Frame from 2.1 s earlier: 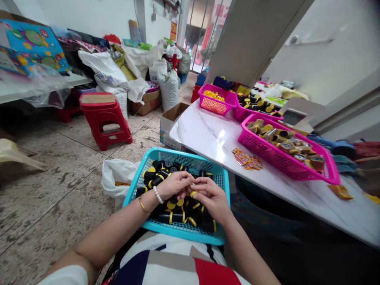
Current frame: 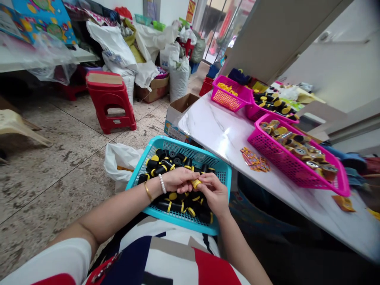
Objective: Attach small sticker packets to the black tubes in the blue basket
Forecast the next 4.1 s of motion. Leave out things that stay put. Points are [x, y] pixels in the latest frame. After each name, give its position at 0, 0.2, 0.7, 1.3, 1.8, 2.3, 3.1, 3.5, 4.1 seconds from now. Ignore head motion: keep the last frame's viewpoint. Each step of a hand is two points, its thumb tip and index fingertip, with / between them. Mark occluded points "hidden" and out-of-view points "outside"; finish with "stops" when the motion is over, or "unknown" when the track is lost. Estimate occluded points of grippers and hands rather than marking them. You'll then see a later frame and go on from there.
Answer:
black tube with yellow cap and gold sticker packet: [196, 184] [195, 182] [196, 182] [197, 181] [196, 181] [198, 177] [200, 176] [201, 180] [203, 173]
left hand: [201, 173]/[198, 184] [201, 171]/[196, 184] [200, 171]/[197, 183] [201, 172]/[196, 182] [202, 170]/[192, 186] [201, 170]/[196, 178] [202, 172]/[197, 179] [203, 174]/[198, 179] [201, 172]/[197, 167]
right hand: [199, 184]/[199, 181] [198, 184]/[199, 182] [201, 185]/[200, 182] [201, 185]/[202, 180] [201, 182]/[200, 181] [199, 185]/[205, 176] [202, 182]/[203, 171] [204, 185]/[205, 182] [203, 180]/[207, 174]

